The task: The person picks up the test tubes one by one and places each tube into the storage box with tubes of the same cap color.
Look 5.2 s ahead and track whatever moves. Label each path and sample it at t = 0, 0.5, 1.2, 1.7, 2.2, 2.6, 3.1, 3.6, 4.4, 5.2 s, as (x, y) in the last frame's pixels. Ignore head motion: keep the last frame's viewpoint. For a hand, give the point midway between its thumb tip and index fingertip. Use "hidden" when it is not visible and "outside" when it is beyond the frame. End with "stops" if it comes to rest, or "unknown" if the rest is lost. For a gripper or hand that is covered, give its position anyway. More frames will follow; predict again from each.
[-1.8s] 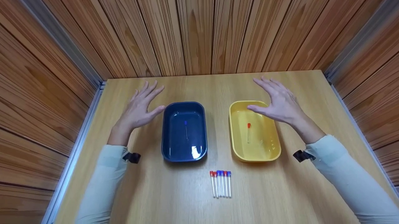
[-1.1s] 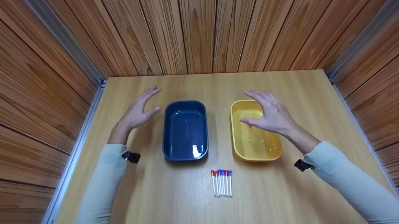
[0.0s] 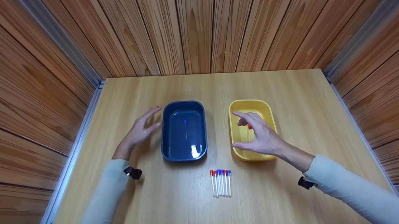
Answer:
blue-capped test tube: (229, 184) (229, 184) (229, 184) (229, 184) (229, 184) (229, 184) (229, 184) (229, 183) (231, 182) (226, 167)
left hand: (164, 115) (166, 121) stops
right hand: (235, 129) (236, 137) (235, 154) (233, 164) (231, 178) (231, 184) (231, 183) (231, 184) (232, 183) (229, 168)

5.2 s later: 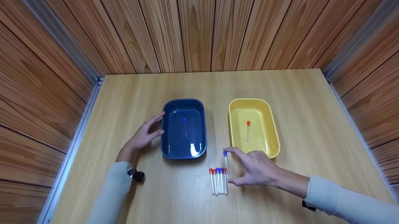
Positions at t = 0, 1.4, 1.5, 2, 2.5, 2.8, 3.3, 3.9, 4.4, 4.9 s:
blue-capped test tube: (226, 166) (211, 139) (210, 137) (207, 129) (199, 126) (192, 124) (188, 118) (185, 116) (181, 117) (178, 118)
right hand: (229, 166) (213, 140) (212, 138) (208, 129) (200, 126) (194, 125) (189, 118) (186, 116) (182, 115) (180, 117)

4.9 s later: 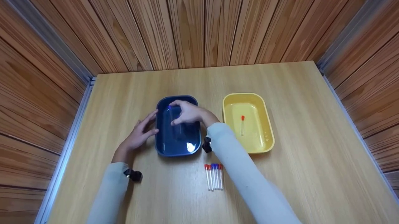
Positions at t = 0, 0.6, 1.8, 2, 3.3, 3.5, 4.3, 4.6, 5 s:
blue-capped test tube: (171, 115) (170, 119) (168, 123) stops
right hand: (173, 114) (172, 118) (169, 123) (169, 123) (172, 120) (173, 122) (184, 123) (188, 129) (198, 141)

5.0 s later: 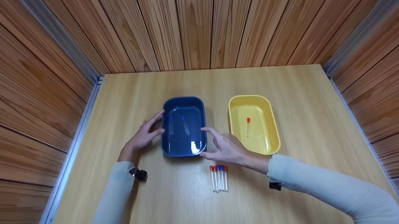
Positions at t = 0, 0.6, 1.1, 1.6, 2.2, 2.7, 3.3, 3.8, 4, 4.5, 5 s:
blue-capped test tube: (223, 178) (223, 178) (223, 178) (223, 178) (223, 178) (223, 177) (222, 178) (224, 173) (224, 169) (222, 164) (219, 151)
right hand: (204, 142) (218, 157) (223, 169) (223, 176) (223, 179) (223, 179) (224, 178) (225, 174) (226, 171) (224, 165) (220, 152)

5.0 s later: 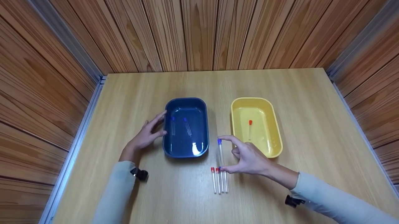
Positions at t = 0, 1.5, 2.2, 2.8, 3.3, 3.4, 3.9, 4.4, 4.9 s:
blue-capped test tube: (221, 154) (204, 134) (196, 125) (187, 121) (181, 120) (181, 119) (177, 118) (177, 120) (176, 122)
right hand: (222, 155) (205, 133) (197, 124) (189, 120) (183, 119) (182, 118) (180, 118) (179, 120) (179, 123)

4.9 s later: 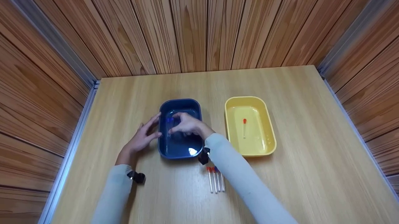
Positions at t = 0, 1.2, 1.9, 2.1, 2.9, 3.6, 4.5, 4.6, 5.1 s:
right hand: (174, 124) (175, 126) (172, 123) (172, 122) (177, 119) (183, 124) (198, 143) (199, 145) (208, 154)

